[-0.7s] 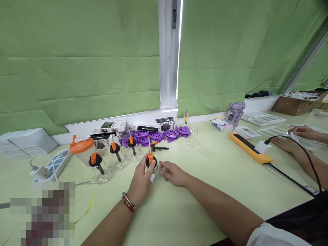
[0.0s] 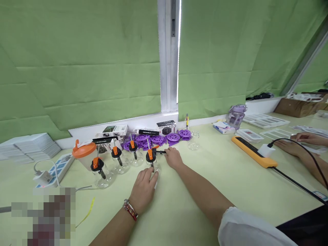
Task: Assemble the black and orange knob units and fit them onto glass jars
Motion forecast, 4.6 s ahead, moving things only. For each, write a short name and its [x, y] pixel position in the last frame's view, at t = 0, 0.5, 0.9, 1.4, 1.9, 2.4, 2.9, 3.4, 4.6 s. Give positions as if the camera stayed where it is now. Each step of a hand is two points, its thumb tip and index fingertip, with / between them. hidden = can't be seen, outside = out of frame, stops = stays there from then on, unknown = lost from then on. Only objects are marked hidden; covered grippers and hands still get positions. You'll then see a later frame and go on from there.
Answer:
glass jar with black and orange top: [152, 161] [150, 154] [150, 148] stops
black and orange knob unit: [158, 150] [162, 148] [163, 162] [153, 174] [147, 174] [146, 173] [140, 171] [141, 172] [147, 174]
clear glass jar: [194, 141] [194, 141] [194, 141] [194, 141] [194, 141] [189, 145] [169, 157] [170, 163] [163, 172]
left hand: [148, 183]/[159, 172] [154, 181]/[158, 170] [157, 179]/[151, 159] [156, 178]/[147, 160] [152, 180]/[148, 173] [151, 180]/[147, 171] [144, 174]/[141, 168] [145, 176]/[142, 168] [151, 183]/[145, 175]
right hand: [166, 155]/[164, 151] [171, 153]/[169, 153] [172, 164]/[170, 163] [165, 174]/[163, 173] [190, 146]/[205, 140] [187, 152]/[194, 141] [180, 163]/[173, 149] [180, 170]/[172, 154] [171, 184]/[164, 161]

